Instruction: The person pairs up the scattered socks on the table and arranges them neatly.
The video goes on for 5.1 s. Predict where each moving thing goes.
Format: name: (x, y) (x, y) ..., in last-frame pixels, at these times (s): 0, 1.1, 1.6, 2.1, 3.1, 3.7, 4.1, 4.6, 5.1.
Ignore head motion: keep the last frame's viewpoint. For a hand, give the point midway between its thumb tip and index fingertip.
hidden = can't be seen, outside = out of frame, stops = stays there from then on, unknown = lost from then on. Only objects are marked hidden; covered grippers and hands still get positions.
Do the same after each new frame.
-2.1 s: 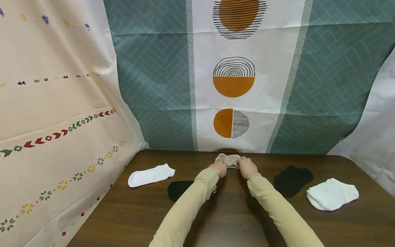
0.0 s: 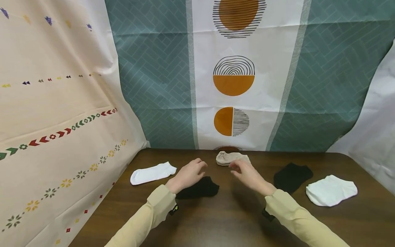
black ankle sock: (196, 189) (196, 189) (192, 188) (192, 188) (193, 188) (194, 189) (196, 188) (199, 187) (204, 186)
left hand: (204, 170) (177, 177) (173, 180) (171, 182) (169, 185) (171, 182) (173, 180) (176, 180) (182, 178)
right hand: (229, 170) (217, 182) (216, 184) (215, 183) (211, 186) (212, 185) (215, 184) (219, 182) (224, 182)

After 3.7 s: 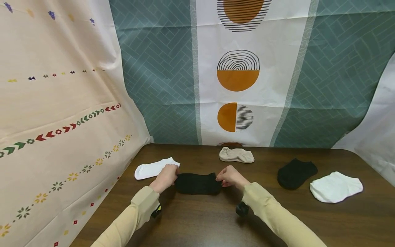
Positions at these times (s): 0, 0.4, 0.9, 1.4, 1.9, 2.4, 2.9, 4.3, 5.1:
black ankle sock: (198, 184) (200, 183) (205, 182) (209, 181) (214, 180) (218, 180) (222, 179) (234, 179) (239, 182)
left hand: (174, 177) (176, 175) (180, 175) (186, 173) (189, 173) (193, 173) (198, 172) (208, 171) (213, 174)
right hand: (215, 180) (218, 179) (222, 177) (227, 177) (232, 176) (235, 177) (239, 176) (252, 177) (258, 180)

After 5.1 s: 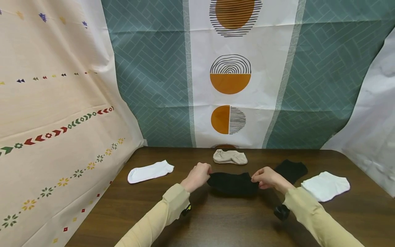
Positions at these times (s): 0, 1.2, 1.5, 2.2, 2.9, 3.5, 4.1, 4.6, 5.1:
left hand: (207, 176) (208, 181) (208, 182) (207, 184) (208, 180) (214, 178) (227, 179) (241, 183) (261, 188)
right hand: (251, 181) (253, 186) (253, 187) (253, 189) (255, 187) (267, 180) (275, 176) (284, 173) (286, 170)

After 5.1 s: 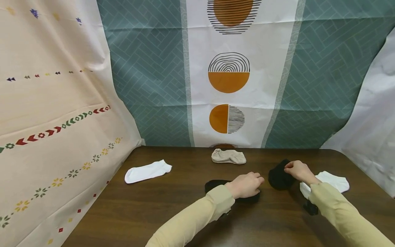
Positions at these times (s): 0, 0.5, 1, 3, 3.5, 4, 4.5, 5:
black ankle sock: (283, 173) (283, 174) (283, 175) (281, 177) (281, 177) (280, 178) (279, 175) (273, 172)
left hand: (259, 189) (270, 190) (271, 194) (270, 189) (270, 189) (267, 185) (260, 176) (252, 173)

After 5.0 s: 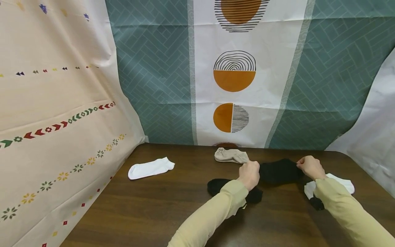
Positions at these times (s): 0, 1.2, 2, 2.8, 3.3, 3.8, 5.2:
black ankle sock: (279, 172) (265, 172) (260, 171) (253, 170) (249, 171) (246, 171) (240, 175)
left hand: (255, 172) (240, 171) (232, 167) (224, 165) (221, 165) (218, 165) (211, 167)
right hand: (297, 167) (286, 169) (281, 169) (273, 168) (270, 169) (266, 169) (260, 172)

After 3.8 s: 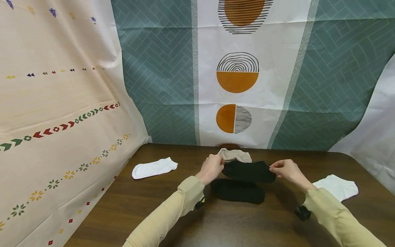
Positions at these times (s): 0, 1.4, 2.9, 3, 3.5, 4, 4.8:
black ankle sock: (249, 172) (242, 175) (239, 180) (239, 181) (238, 184) (238, 187) (238, 189)
left hand: (221, 165) (214, 168) (211, 171) (211, 172) (211, 176) (210, 179) (209, 181)
right hand: (269, 170) (263, 173) (261, 180) (261, 181) (260, 183) (259, 186) (260, 188)

